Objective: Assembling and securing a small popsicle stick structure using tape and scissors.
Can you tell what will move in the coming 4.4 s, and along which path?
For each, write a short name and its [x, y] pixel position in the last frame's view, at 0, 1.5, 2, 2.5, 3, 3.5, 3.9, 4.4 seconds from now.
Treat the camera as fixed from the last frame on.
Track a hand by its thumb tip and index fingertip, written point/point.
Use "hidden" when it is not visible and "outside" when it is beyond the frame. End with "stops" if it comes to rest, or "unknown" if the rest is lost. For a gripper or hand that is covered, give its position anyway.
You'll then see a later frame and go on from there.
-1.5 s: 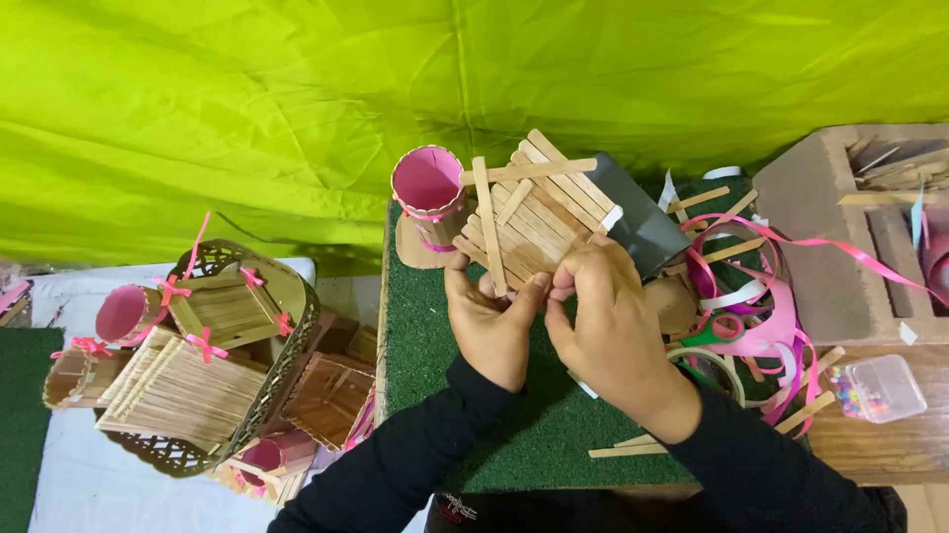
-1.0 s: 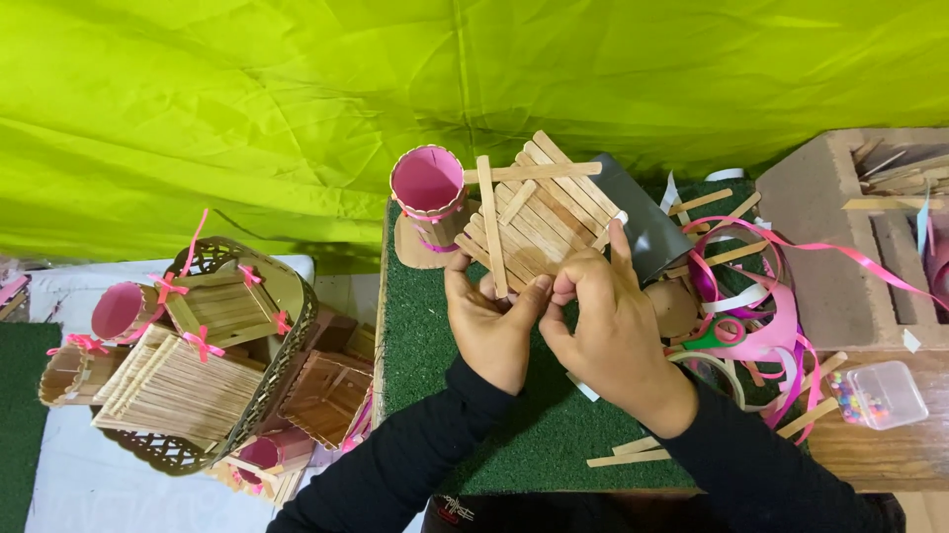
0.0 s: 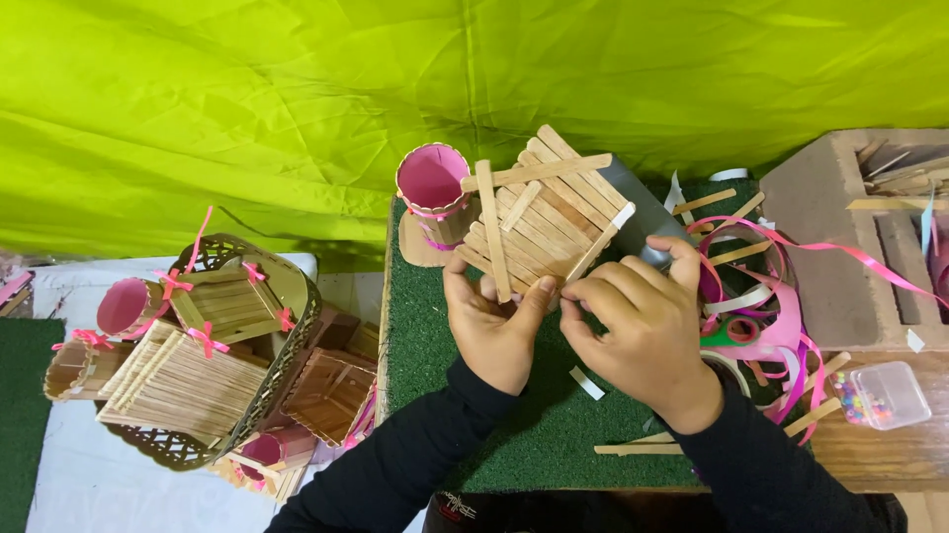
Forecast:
long white tape backing strip: [593, 252] [596, 243] [592, 241] [593, 244] [592, 241] [601, 247] [596, 253] [699, 291]
right hand: [571, 283]/[569, 295] [562, 290]/[583, 326] [561, 287]/[580, 319] [560, 294]/[578, 316] [565, 289]/[568, 293] [573, 282]/[566, 302] [569, 295]/[567, 313] [662, 256]/[692, 293]

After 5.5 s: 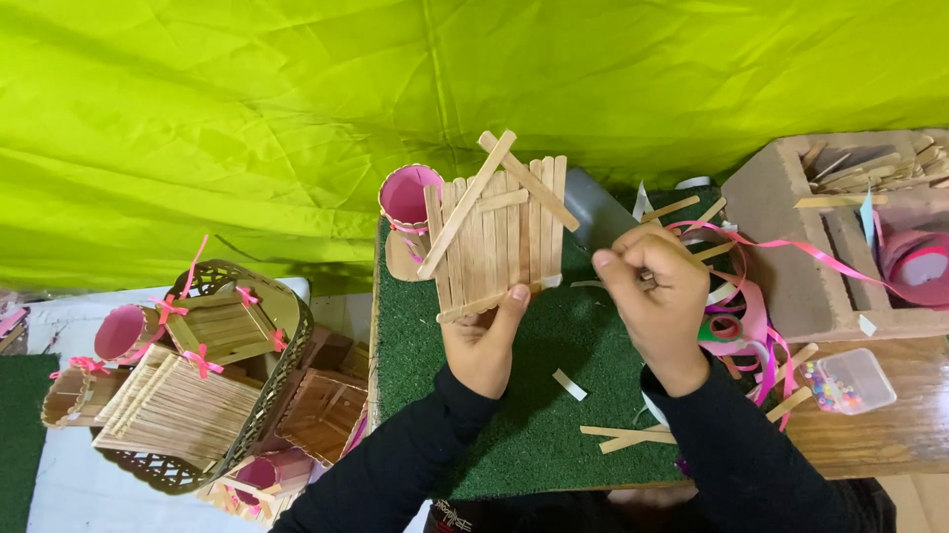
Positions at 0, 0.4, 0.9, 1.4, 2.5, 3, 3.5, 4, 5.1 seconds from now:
house-shaped popsicle stick panel: [498, 237] [510, 250] [515, 252] [501, 245] [505, 238] [535, 229] [547, 233] [544, 236] [552, 240]
left hand: [528, 299]/[498, 261] [532, 304]/[515, 275] [535, 306]/[515, 276] [535, 304]/[514, 276] [533, 300]/[513, 275] [544, 302]/[531, 279] [541, 300]/[532, 273] [540, 298]/[531, 289] [541, 309]/[532, 282]
right hand: [597, 251]/[619, 287] [549, 292]/[580, 293] [557, 284]/[583, 290] [549, 288]/[559, 289] [559, 285]/[571, 283] [567, 296]/[551, 292] [557, 312]/[528, 302] [565, 324]/[545, 288] [562, 321]/[532, 316]

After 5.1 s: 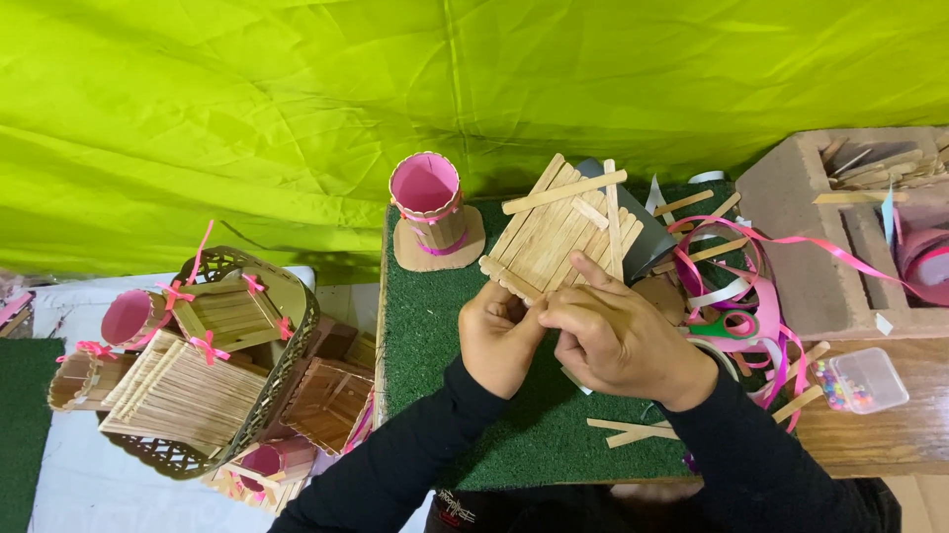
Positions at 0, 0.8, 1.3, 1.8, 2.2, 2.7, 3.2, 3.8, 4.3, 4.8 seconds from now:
house-shaped popsicle stick panel: [560, 232] [525, 223] [530, 239] [554, 225] [559, 230] [564, 233] [542, 221] [553, 244] [578, 272] [580, 290]
left hand: [548, 302]/[539, 274] [532, 291]/[507, 264] [545, 299]/[532, 279] [549, 294]/[543, 283] [552, 297]/[548, 293] [544, 303]/[542, 301] [541, 292]/[535, 282] [546, 299]/[544, 281] [565, 307]/[562, 292] [562, 307]/[570, 301]
right hand: [571, 314]/[544, 308] [561, 290]/[568, 287] [565, 294]/[596, 294] [563, 319]/[591, 327] [562, 319]/[569, 334] [570, 310]/[561, 316] [572, 300]/[573, 301] [569, 292]/[573, 302] [580, 295]/[580, 309] [582, 299]/[584, 317]

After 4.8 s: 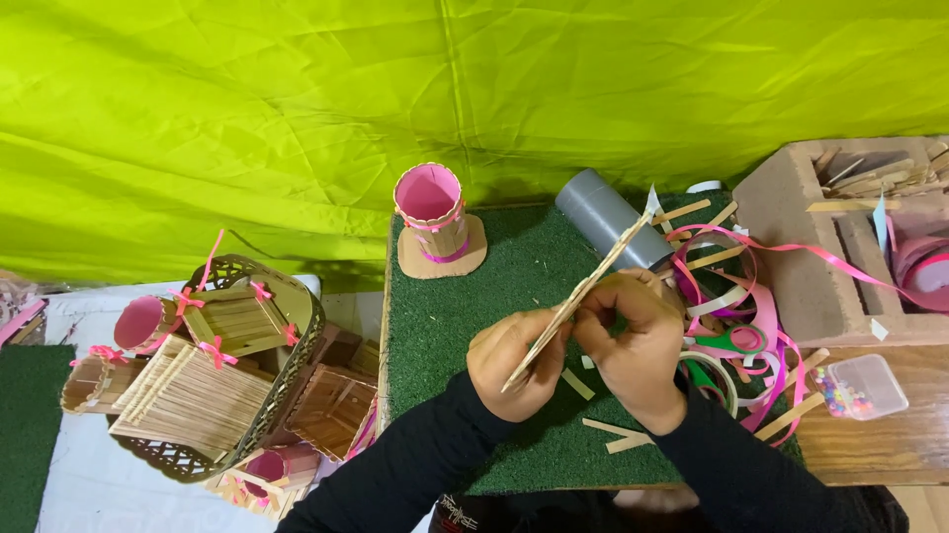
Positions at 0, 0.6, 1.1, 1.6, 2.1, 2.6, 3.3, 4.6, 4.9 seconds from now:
house-shaped popsicle stick panel: [578, 296] [555, 270] [574, 282] [571, 277] [537, 256] [575, 288] [520, 243] [557, 237] [554, 236]
small white tape backing scrap: hidden hidden hidden hidden hidden hidden [582, 292] [625, 337] [625, 337]
left hand: [561, 312]/[568, 307] [527, 304]/[539, 281] [558, 310]/[563, 301] [553, 307]/[561, 303] [570, 315]/[534, 288] [566, 307]/[567, 305] [547, 303]/[536, 284] stops
right hand: [582, 305]/[583, 323] [565, 294]/[566, 301] [579, 299]/[576, 310] [575, 299]/[581, 310] [576, 295]/[577, 309] [579, 295]/[579, 314] [592, 292]/[596, 312] [939, 182]/[930, 175] outside

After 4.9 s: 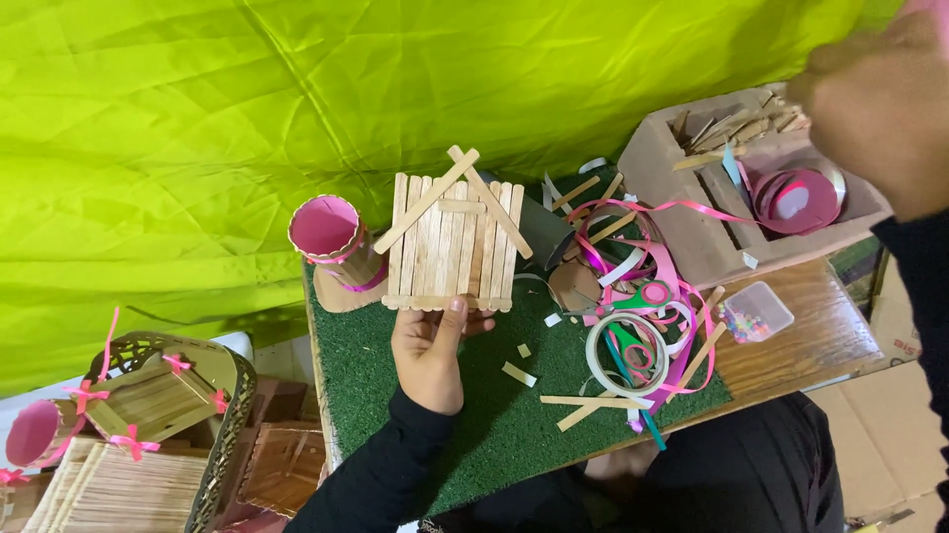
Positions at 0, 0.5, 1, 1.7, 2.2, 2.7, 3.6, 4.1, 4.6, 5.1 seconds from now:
house-shaped popsicle stick panel: [452, 240] [437, 240] [451, 233] [452, 229] [449, 230] [449, 230] [447, 230] [444, 229] [430, 231] [433, 230]
single popsicle stick: hidden [574, 214] [463, 288] [443, 294] [445, 293] [446, 292] [444, 293] [442, 295] [433, 296] [440, 293]
left hand: [457, 306]/[454, 291] [444, 303]/[444, 289] [463, 299]/[458, 288] [464, 299]/[459, 274] [460, 299]/[457, 273] [459, 297]/[458, 277] [457, 298]/[456, 277] [456, 299]/[454, 279] [437, 298]/[436, 279] [438, 300]/[434, 280]
right hand: [839, 104]/[814, 96] [602, 254]/[590, 238] [500, 294]/[494, 294] [486, 287]/[471, 292] [485, 285]/[473, 289] [484, 284]/[472, 290] [481, 286]/[471, 292] [479, 286]/[469, 290] [489, 270]/[508, 216] [479, 293]/[505, 203]

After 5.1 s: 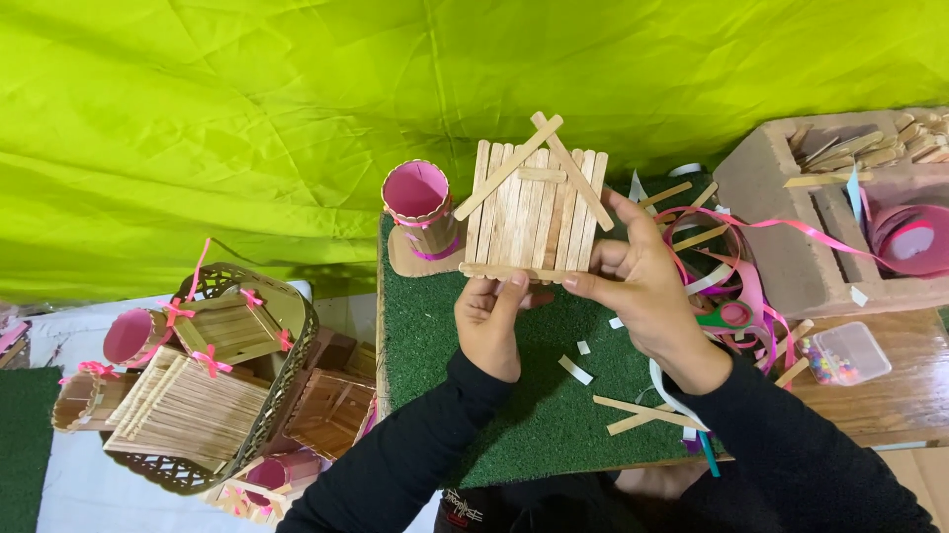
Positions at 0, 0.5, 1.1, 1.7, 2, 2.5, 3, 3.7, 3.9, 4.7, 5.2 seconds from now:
house-shaped popsicle stick panel: [532, 209] [536, 211] [539, 211] [585, 206] [561, 262] [539, 286] stops
single popsicle stick: [522, 274] [527, 274] [530, 274] [569, 260] [555, 311] [541, 327] stops
left hand: [514, 281]/[510, 260] [514, 271]/[525, 273] [521, 274]/[529, 270] [500, 272]/[452, 249] [503, 286]/[453, 266] [508, 287]/[461, 270] [517, 278]/[495, 267] [494, 270]/[516, 289] [496, 271]/[517, 290] [496, 272]/[517, 291] [526, 273]/[512, 274]
right hand: [565, 281]/[606, 194] [564, 283]/[601, 192] [573, 279]/[610, 190] [616, 270]/[651, 195] [597, 316]/[620, 238] [570, 327]/[582, 259] [682, 277]/[680, 282] [583, 334]/[584, 318] [580, 324]/[575, 320] [588, 327]/[583, 329] [655, 309]/[640, 306]

